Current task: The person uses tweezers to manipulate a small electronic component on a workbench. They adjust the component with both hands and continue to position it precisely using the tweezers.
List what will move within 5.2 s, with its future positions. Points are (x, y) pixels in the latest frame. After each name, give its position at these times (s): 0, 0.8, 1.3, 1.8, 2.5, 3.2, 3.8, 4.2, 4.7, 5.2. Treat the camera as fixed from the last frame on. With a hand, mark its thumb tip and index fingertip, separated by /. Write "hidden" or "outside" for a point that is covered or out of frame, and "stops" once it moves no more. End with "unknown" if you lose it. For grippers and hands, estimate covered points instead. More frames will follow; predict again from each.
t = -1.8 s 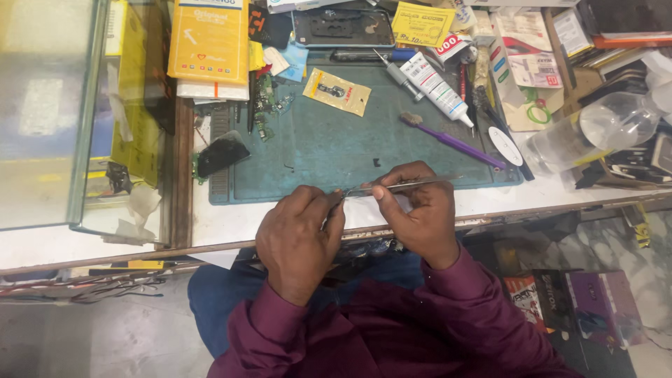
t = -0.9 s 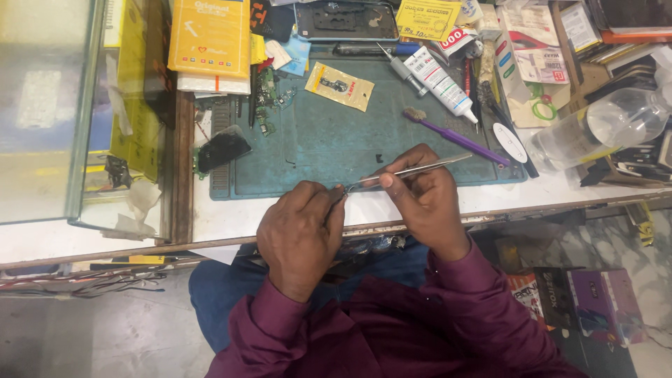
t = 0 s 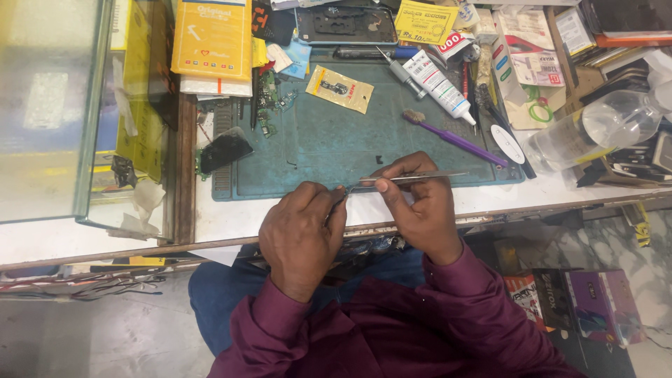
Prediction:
metal tweezers: (407, 180) (406, 171) (407, 174) (402, 185) (411, 175) (411, 180) (398, 207) (404, 177) (409, 178) (405, 187)
right hand: (379, 182)/(383, 176) (381, 180)/(388, 172) (379, 179)/(387, 173) (374, 187)/(376, 185) (385, 180)/(391, 174) (384, 184)/(393, 176) (366, 196)/(375, 191) (374, 186)/(383, 179) (380, 183)/(386, 177) (374, 191)/(371, 185)

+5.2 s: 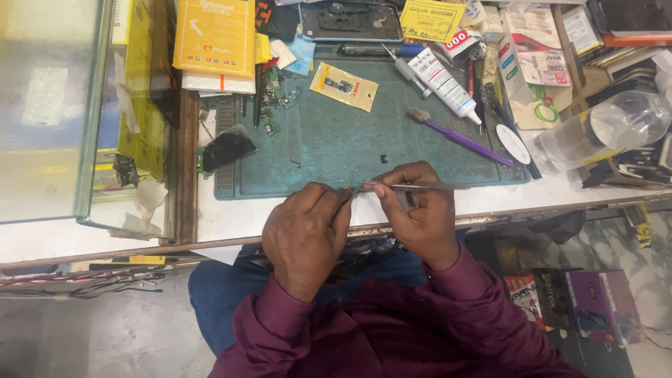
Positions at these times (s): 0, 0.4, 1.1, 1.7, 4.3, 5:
metal tweezers: (410, 187) (407, 170) (412, 176) (404, 185) hidden hidden
small blue circuit board: (349, 194) (349, 193) (349, 195) (350, 196) (344, 208) (344, 207)
left hand: (350, 199)/(342, 198) (347, 200)/(343, 196) (347, 200)/(340, 197) (348, 201)/(342, 195) (360, 216)/(355, 206) (357, 210)/(356, 202)
right hand: (378, 191)/(375, 185) (380, 184)/(388, 174) (385, 183)/(392, 177) (381, 189)/(389, 183) unknown

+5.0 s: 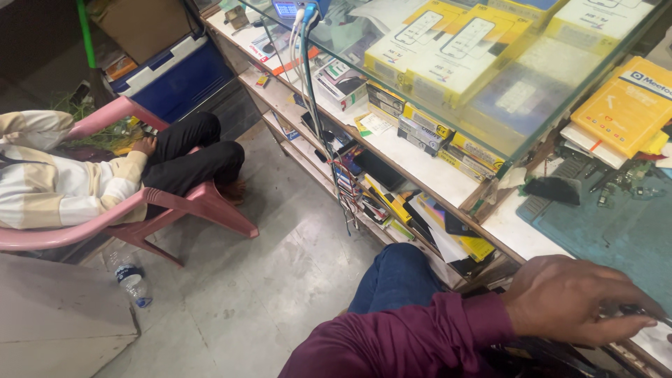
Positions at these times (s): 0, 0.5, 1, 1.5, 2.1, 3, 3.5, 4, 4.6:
small blue circuit board: (622, 311) (632, 306) (642, 302) (646, 305) (653, 308) (651, 303) (652, 306) (652, 304) (657, 309)
left hand: (640, 326)/(639, 320) (627, 309)/(629, 302) (642, 307)/(644, 300) (645, 309)/(643, 301) (645, 310)/(645, 301) (642, 308)/(643, 300) (639, 310)/(646, 302) (646, 306)/(647, 300) (646, 312)/(649, 304)

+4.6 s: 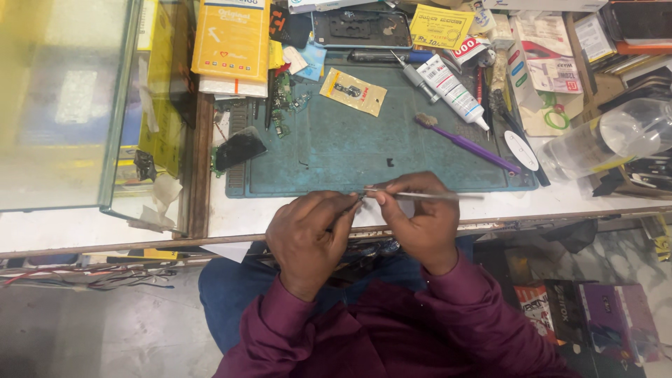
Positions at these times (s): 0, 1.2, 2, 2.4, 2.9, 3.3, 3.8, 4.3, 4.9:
metal tweezers: (422, 195) (427, 177) (409, 222) (425, 183) (439, 143) (435, 153) stops
small blue circuit board: (357, 198) (358, 203) (352, 204) (355, 201) (334, 198) (332, 202) (343, 193) (351, 192) (350, 197)
tiny black rubber cap: (390, 162) (390, 162) (390, 162) (390, 162) (390, 162) (390, 165) (378, 178) (375, 187) (372, 195)
left hand: (355, 205)/(351, 199) (356, 209)/(350, 206) (350, 209)/(347, 204) (355, 208)/(348, 205) (346, 203)/(339, 182) (336, 201)/(338, 181) (364, 196)/(360, 191) (373, 195)/(366, 188) (367, 202)/(362, 191)
right hand: (381, 195)/(391, 187) (396, 188)/(405, 180) (369, 204)/(380, 201) (400, 187)/(402, 185) (438, 150)/(441, 134) (393, 169)/(396, 163) (384, 182)/(384, 179) (383, 186)/(382, 187) (377, 201)/(378, 198)

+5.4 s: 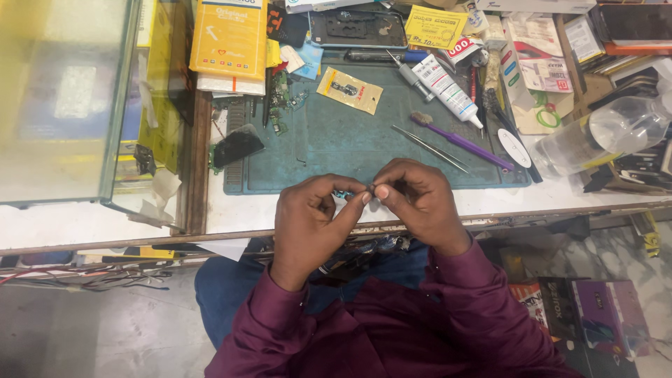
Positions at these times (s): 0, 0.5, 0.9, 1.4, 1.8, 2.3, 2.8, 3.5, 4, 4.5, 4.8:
small blue circuit board: (346, 194) (349, 195) (352, 201) (353, 207) (355, 193) stops
left hand: (366, 197)/(361, 189) (364, 198)/(359, 192) (368, 202)/(363, 195) (377, 206)/(369, 200) (369, 202)/(362, 167) (355, 188)/(360, 162) (350, 185)/(361, 162) (356, 193)/(360, 166) (348, 186)/(351, 176) stops
right hand: (379, 190)/(377, 189) (372, 193)/(367, 182) (375, 189)/(371, 188) (372, 183)/(379, 190) (384, 174)/(375, 173) (379, 181)/(375, 171) (378, 183)/(372, 173) (374, 185)/(373, 176) (371, 190)/(370, 180) stops

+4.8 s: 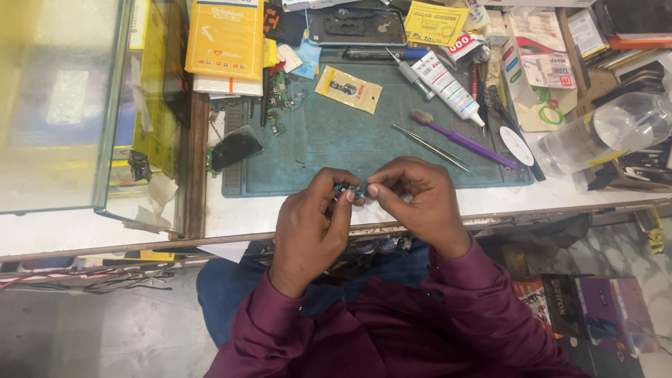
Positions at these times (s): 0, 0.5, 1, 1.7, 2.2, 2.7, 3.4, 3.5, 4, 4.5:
right hand: (373, 191)/(373, 182) (374, 184)/(373, 177) (375, 191)/(372, 185) (372, 198)/(371, 184) (367, 201)/(366, 190) (367, 201)/(362, 173) (372, 195)/(373, 184) stops

